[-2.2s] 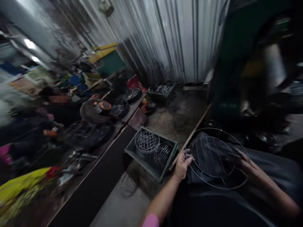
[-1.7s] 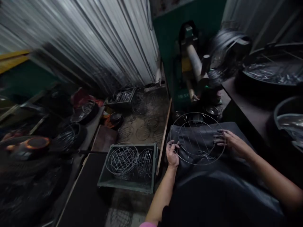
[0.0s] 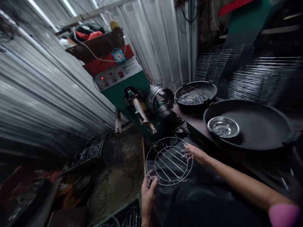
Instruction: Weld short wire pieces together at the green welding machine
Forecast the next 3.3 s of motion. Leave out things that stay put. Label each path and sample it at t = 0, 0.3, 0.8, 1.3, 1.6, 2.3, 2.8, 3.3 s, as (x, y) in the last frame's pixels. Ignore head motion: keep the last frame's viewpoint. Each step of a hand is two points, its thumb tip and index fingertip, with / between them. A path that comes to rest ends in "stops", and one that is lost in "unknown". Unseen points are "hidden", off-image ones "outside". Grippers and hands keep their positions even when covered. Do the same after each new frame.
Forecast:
round wire rack: (170, 162) (164, 167) (161, 171) (160, 173) (160, 174) (161, 173) (155, 168) (155, 169)
bunch of short wire pieces: (222, 130) (222, 130) (222, 130) (220, 129) (220, 129) (204, 144) (188, 157) (183, 176)
left hand: (156, 178)/(151, 170) (150, 182)/(147, 176) (150, 184)/(147, 180) (149, 189)/(144, 184) (148, 191)/(143, 185) (148, 191)/(144, 187) (145, 191)/(141, 188) (146, 192)/(141, 190)
right hand: (183, 145)/(181, 144) (189, 141)/(186, 138) (223, 129)/(217, 127) (223, 132)/(223, 129) (222, 132)/(223, 132) unknown

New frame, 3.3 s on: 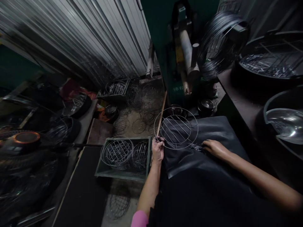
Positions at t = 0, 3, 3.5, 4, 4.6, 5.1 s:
thin wire ring: hidden outside (246, 92) (181, 125) (177, 128) (177, 128)
right hand: (204, 147)/(201, 146) outside unknown

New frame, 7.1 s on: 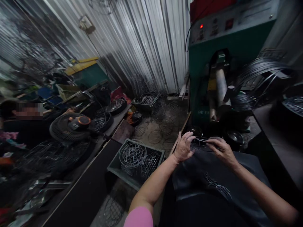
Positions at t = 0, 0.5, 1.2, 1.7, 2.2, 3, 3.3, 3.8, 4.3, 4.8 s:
round wire rack: (201, 143) (213, 138) (219, 130) (218, 127) (219, 127) (219, 128) (222, 129) (216, 130) (214, 131) (211, 127)
thin wire ring: (201, 140) (214, 134) (220, 127) (219, 124) (219, 124) (219, 124) (223, 125) (217, 126) (214, 128) (212, 123)
left hand: (195, 150)/(196, 137) (204, 142)/(208, 134) (210, 135)/(212, 130) (209, 132)/(211, 127) (209, 131)/(211, 126) (210, 131)/(210, 127) (208, 130)/(208, 126) (203, 130)/(200, 125) (202, 133)/(196, 128) (200, 129)/(196, 124)
right hand: (207, 144)/(206, 143) (222, 136)/(221, 138) (226, 126)/(227, 130) (225, 122)/(226, 126) (224, 120)/(225, 125) (224, 120)/(225, 125) (234, 125)/(233, 126) (234, 129)/(231, 129) (230, 130)/(228, 131) (224, 122)/(223, 125)

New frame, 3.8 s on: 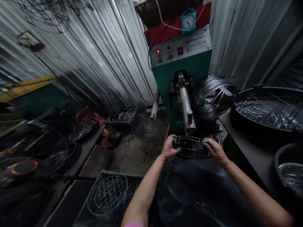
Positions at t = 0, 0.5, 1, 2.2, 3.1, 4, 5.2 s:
thin wire ring: (190, 143) (188, 145) (185, 140) (194, 145) (192, 143) (188, 144) (196, 146)
left hand: (179, 148)/(175, 144) (178, 152)/(172, 148) (176, 147)/(171, 142) (204, 155)/(194, 151) (190, 147)/(183, 145) (178, 141)/(178, 142) (204, 156)/(198, 153)
right hand: (204, 144)/(202, 143) (201, 147)/(200, 147) (194, 140)/(195, 142) (212, 154)/(209, 152) (205, 149)/(203, 146) (196, 141)/(197, 144) (212, 158)/(211, 158)

